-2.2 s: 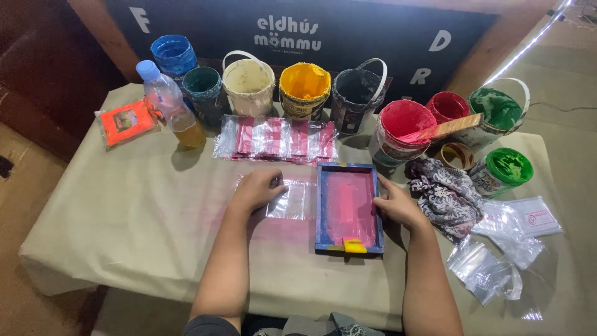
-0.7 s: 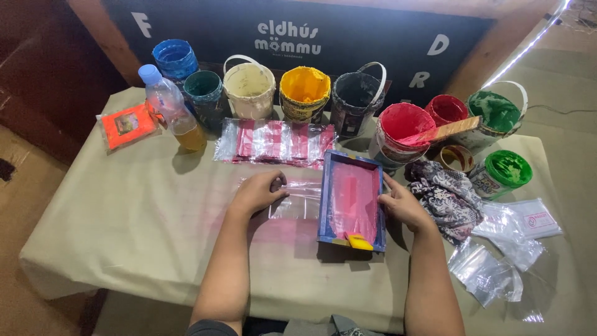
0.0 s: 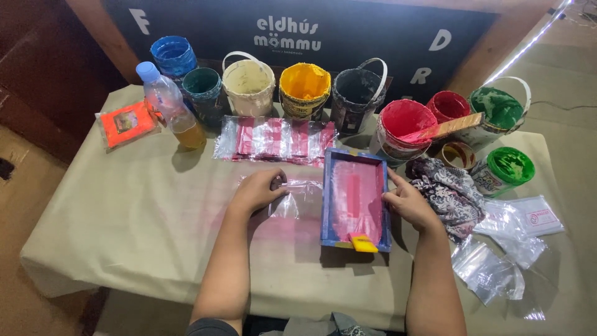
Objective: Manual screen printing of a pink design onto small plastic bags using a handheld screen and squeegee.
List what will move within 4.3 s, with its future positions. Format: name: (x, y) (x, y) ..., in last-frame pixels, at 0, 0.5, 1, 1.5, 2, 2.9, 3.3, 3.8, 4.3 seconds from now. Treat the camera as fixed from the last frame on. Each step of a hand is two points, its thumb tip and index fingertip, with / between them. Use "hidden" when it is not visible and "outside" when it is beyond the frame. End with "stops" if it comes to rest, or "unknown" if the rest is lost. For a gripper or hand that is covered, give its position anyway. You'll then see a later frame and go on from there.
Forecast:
blue screen printing frame: (355, 200) (320, 207) (307, 198) (287, 191) (279, 189) (272, 187) (294, 198) (291, 198) (297, 202)
patterned cloth rag: (447, 196) (447, 196) (447, 196) (447, 196) (447, 196) (447, 196) (455, 200) (429, 200) (429, 200)
clear plastic bag with pink stripe: hidden hidden (348, 206) (341, 204) (336, 200) (341, 217) stops
left hand: (286, 192)/(284, 182) (299, 182)/(288, 182) (289, 186)/(275, 193) (268, 177)/(258, 190) (259, 177)/(249, 191) (250, 175)/(243, 191) (274, 181)/(267, 190) (271, 182)/(265, 189) (277, 187)/(271, 193)
right hand: (383, 198)/(386, 165) (348, 203)/(353, 169) (345, 196)/(351, 168) (368, 192)/(363, 186) (335, 212)/(330, 199) (382, 198)/(378, 192) (407, 195)/(408, 190) (363, 188)/(361, 185) (366, 188)/(357, 183)

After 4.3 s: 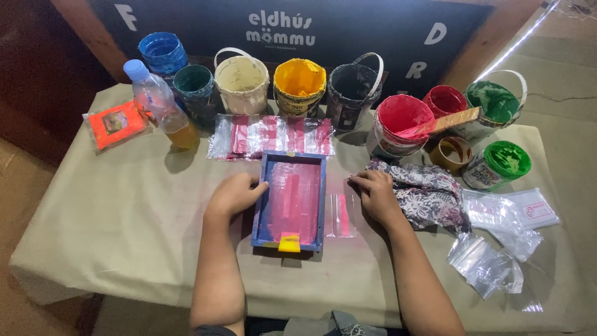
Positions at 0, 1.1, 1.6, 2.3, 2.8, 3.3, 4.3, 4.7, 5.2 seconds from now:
blue screen printing frame: (290, 201) (281, 191) (286, 197) (291, 200) (288, 198) (295, 202) (289, 202) (301, 211) (295, 204)
right hand: (360, 185)/(351, 180) (366, 190)/(352, 188) (371, 194)/(355, 192) (365, 194)/(350, 190) (369, 194)/(352, 190) (365, 197)/(349, 191) (354, 194)/(345, 186) (356, 196)/(344, 191) (362, 193)/(346, 186)

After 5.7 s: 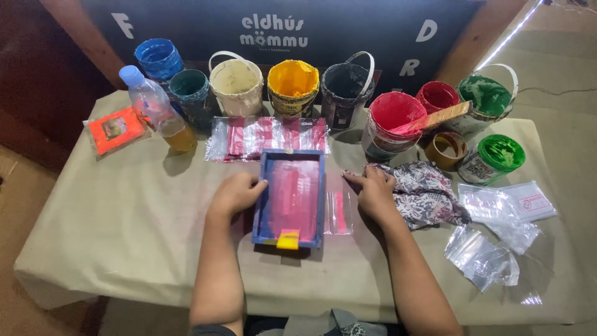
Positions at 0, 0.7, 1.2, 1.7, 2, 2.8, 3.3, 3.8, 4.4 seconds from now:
blue screen printing frame: (290, 198) (304, 207) (292, 200) (287, 195) (287, 199) (291, 200) (303, 206) (311, 209) (311, 214)
patterned cloth rag: (422, 193) (419, 193) (416, 193) (447, 198) (432, 196) stops
left hand: (269, 183)/(263, 193) (283, 188)/(275, 197) (270, 184)/(263, 195) (266, 183)/(258, 196) (264, 187)/(253, 202) (267, 188)/(253, 205) (280, 194)/(266, 206) (288, 195)/(275, 205) (288, 201)/(274, 210)
right hand: (362, 188)/(347, 178) (354, 192)/(343, 189) (355, 196)/(338, 190) (394, 183)/(389, 174) (367, 184)/(365, 177) (351, 197)/(351, 194) (348, 186)/(340, 171) stops

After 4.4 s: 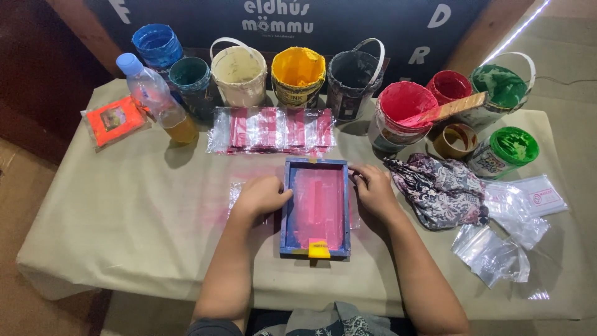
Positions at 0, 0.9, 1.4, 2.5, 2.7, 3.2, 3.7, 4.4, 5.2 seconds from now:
left hand: (291, 194)/(278, 203) (288, 196)/(275, 205) (290, 196)/(276, 205) (291, 198)/(276, 206) (291, 199)/(276, 206) (288, 200)/(276, 205) (289, 199)/(277, 206) (286, 197)/(273, 205) (300, 169)/(303, 157)
right hand: (356, 176)/(347, 167) (352, 179)/(345, 170) (351, 180)/(344, 170) (342, 182)/(341, 166) (342, 183)/(340, 167) (342, 183)/(339, 167) (341, 182)/(339, 167) (344, 179)/(343, 165) (339, 200)/(332, 191)

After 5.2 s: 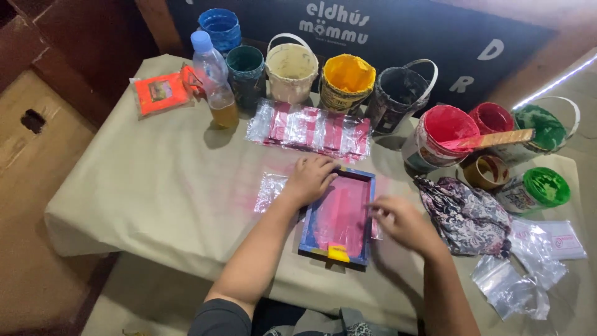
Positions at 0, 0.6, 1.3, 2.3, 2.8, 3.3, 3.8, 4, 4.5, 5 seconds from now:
yellow squeegee: (338, 252) (344, 229) (340, 239) (343, 240) (352, 206) (332, 242) (343, 192) (334, 223) (357, 189) (341, 237)
left hand: (336, 174)/(339, 163) (336, 175)/(334, 170) (335, 173)/(333, 169) (333, 172)/(333, 169) (331, 173)/(335, 168) (327, 175)/(334, 168) stops
right hand: (373, 211)/(366, 200) (344, 231)/(342, 228) (349, 243)/(340, 234) (348, 245)/(342, 230) (355, 215)/(352, 204) (337, 248)/(334, 243) (345, 196)/(343, 190) (340, 228)/(333, 217) (362, 198)/(356, 192) (351, 244)/(340, 232)

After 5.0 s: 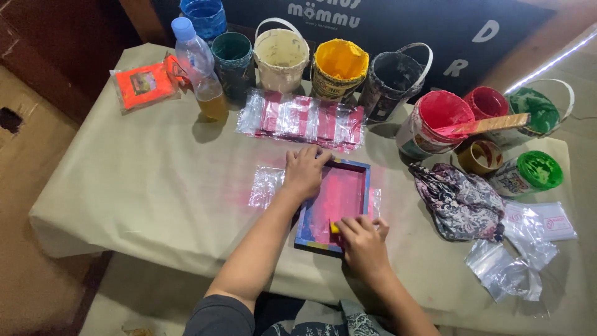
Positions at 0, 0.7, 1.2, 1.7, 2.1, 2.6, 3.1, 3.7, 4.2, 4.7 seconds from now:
yellow squeegee: (338, 229) (349, 191) (328, 205) (341, 202) (337, 197) (352, 184) (344, 221) (340, 182) (334, 236) (352, 173)
left hand: (318, 166)/(330, 159) (313, 187)/(316, 166) (307, 196)/(312, 175) stops
right hand: (348, 235)/(337, 224) (351, 195)/(346, 191) (331, 211)/(326, 202) (345, 211)/(336, 209) (344, 204)/(337, 194) (357, 196)/(348, 189) (353, 227)/(344, 217) (343, 190)/(340, 185) (340, 238)/(333, 229) (357, 180)/(351, 174)

